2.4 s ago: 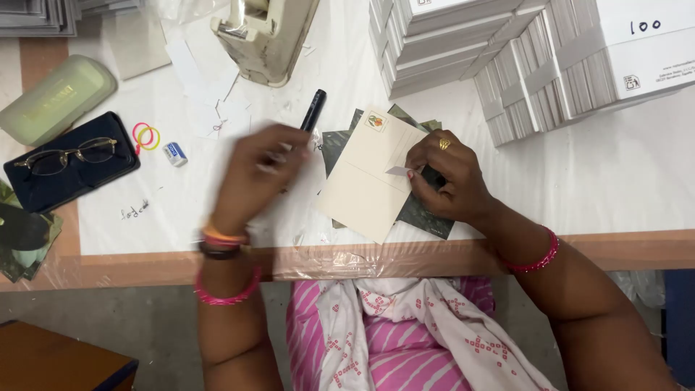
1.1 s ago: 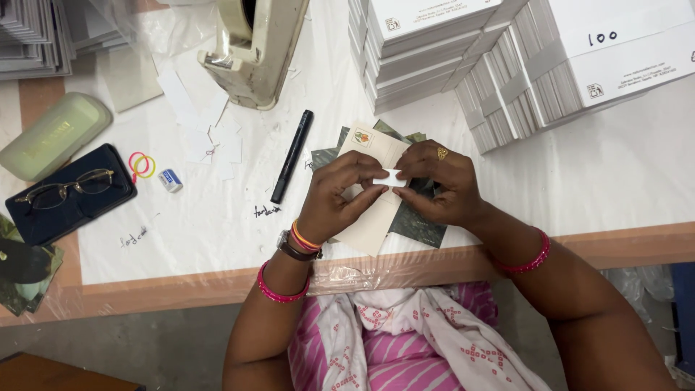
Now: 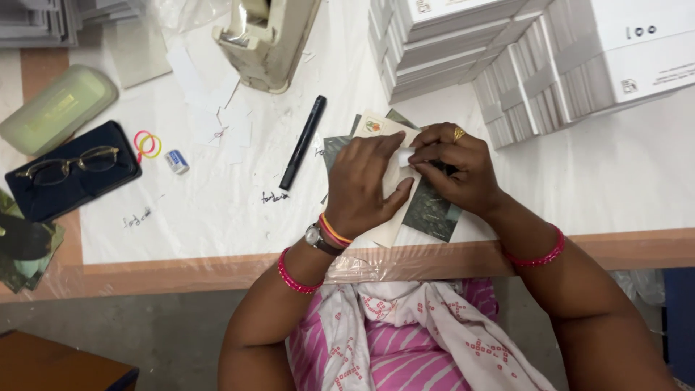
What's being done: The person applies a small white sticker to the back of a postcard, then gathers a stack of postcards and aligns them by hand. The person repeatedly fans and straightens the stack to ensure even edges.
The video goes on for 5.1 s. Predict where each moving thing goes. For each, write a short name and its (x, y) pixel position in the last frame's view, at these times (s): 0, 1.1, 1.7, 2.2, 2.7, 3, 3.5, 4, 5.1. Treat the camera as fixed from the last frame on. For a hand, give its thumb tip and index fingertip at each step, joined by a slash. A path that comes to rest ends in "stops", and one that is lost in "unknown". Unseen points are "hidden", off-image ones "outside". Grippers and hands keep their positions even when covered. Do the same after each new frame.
small white sticker: (406, 157) (407, 166) (410, 170) (415, 169) (408, 172) stops
left hand: (409, 177)/(401, 133) (398, 168)/(397, 162) (403, 171)/(400, 167) (406, 176)/(404, 162) (404, 176)/(396, 174) (410, 182)/(400, 172) (406, 176)/(396, 170) (400, 176)/(396, 173) (399, 174)/(399, 176)
right hand: (415, 166)/(416, 161) (414, 172)/(417, 160) (412, 173)/(417, 170) (424, 170)/(428, 169) (409, 176)/(414, 169) (413, 172)/(414, 166) (412, 176)/(411, 173) (408, 183)/(411, 171) (414, 171)/(420, 168)

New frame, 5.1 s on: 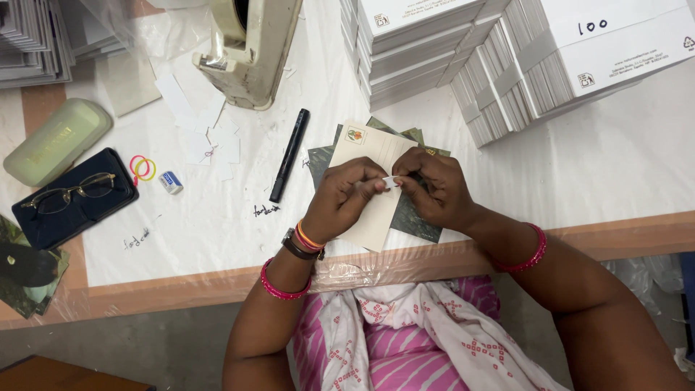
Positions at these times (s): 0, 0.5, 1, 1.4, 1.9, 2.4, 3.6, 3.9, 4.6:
left hand: (381, 183)/(382, 185) (375, 175)/(384, 180) (378, 183)/(381, 185) (385, 187)/(387, 189) (383, 191)/(377, 191) (369, 177)/(369, 182) (384, 190)/(390, 163) (381, 185)/(387, 169) (379, 183)/(376, 173)
right hand: (396, 180)/(401, 176) (397, 179)/(399, 179) (399, 179)/(400, 178) (398, 182)/(399, 180) (396, 179)/(396, 176) (384, 198)/(385, 175) (395, 183)/(392, 174) (393, 184)/(391, 174) (395, 182)/(396, 165)

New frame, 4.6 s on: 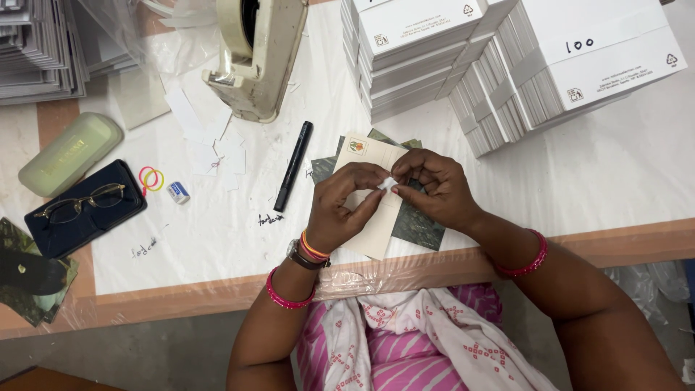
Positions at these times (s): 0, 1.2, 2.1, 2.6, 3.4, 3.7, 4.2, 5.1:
small white sticker: (388, 184) (390, 191) (395, 206) (396, 199) (393, 201) (392, 201) (395, 205) (393, 186)
left hand: (381, 192)/(378, 182) (387, 192)/(389, 186) (396, 206)/(397, 203) (391, 201)/(393, 196) (382, 207)/(392, 200) (400, 206)/(391, 192) (392, 203)/(387, 201) (388, 195)/(387, 179)
right hand: (397, 190)/(398, 175) (395, 194)/(398, 190) (405, 209)/(405, 205) (402, 200)/(402, 197) (403, 202)/(404, 208) (406, 197)/(401, 199) (402, 197)/(401, 199) (402, 182)/(397, 172)

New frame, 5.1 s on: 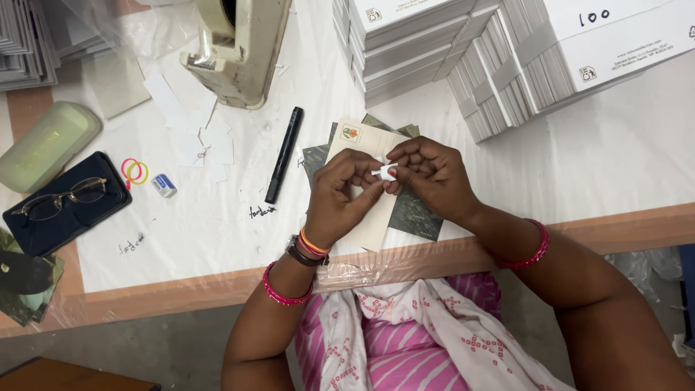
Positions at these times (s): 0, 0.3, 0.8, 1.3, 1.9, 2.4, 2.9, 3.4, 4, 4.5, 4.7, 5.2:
small white sticker: (387, 173) (385, 178) (402, 161) (383, 177) (384, 180) (384, 181) (383, 181) (382, 180) (390, 182) (388, 183) stops
left hand: (381, 183)/(380, 166) (372, 171)/(378, 175) (368, 175)/(374, 165) (377, 183)/(370, 166) (382, 184)/(382, 175) (378, 183)/(378, 177) (379, 184)/(376, 182) (381, 181)/(388, 170) (381, 183)/(382, 174) (372, 180)/(385, 171) (387, 195)/(398, 179) (380, 183)/(378, 178)
right hand: (397, 169)/(391, 158) (396, 174)/(388, 166) (411, 162)/(396, 154) (390, 181)/(387, 178) (389, 181)/(393, 175) (390, 180)/(395, 178) (389, 187)/(394, 187) (386, 187)/(393, 183) (392, 184)/(391, 179) (389, 186)/(381, 158) (385, 203)/(371, 143) (383, 195)/(387, 173)

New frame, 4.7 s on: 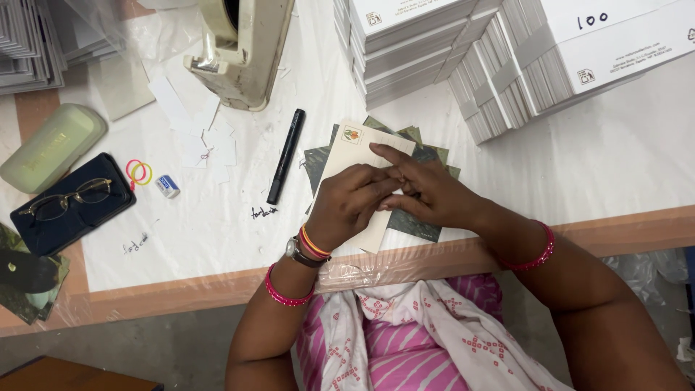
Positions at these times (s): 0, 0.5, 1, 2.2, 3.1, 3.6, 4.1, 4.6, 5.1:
left hand: (388, 197)/(400, 181) (381, 185)/(379, 180) (382, 188)/(374, 183) (376, 184)/(377, 183) (371, 187)/(372, 185) (374, 188)/(373, 184) (388, 204)/(384, 192) (380, 194)/(379, 186) (380, 196)/(383, 188)
right hand: (386, 205)/(372, 146) (384, 197)/(388, 175) (394, 194)/(387, 183) (396, 181)/(390, 178) (386, 193)/(386, 186) (389, 184)/(388, 178) (392, 189)/(388, 189) stops

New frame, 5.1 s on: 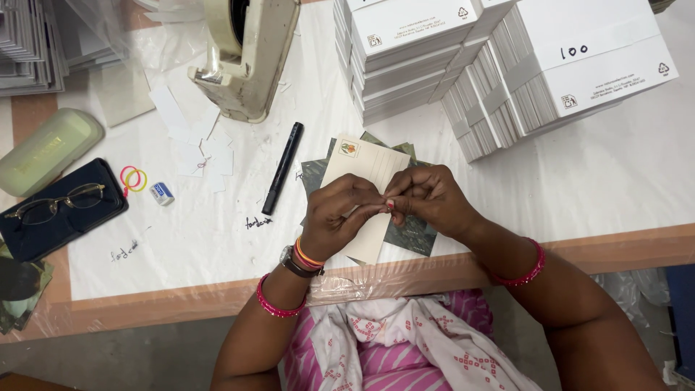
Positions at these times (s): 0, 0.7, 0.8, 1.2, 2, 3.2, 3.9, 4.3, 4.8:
left hand: (380, 208)/(384, 200) (376, 205)/(373, 201) (379, 207)/(373, 201) (378, 205)/(381, 199) (371, 202)/(370, 204) (380, 206)/(379, 200) (379, 202)/(379, 197) (376, 200)/(374, 196) (375, 197)/(353, 205)

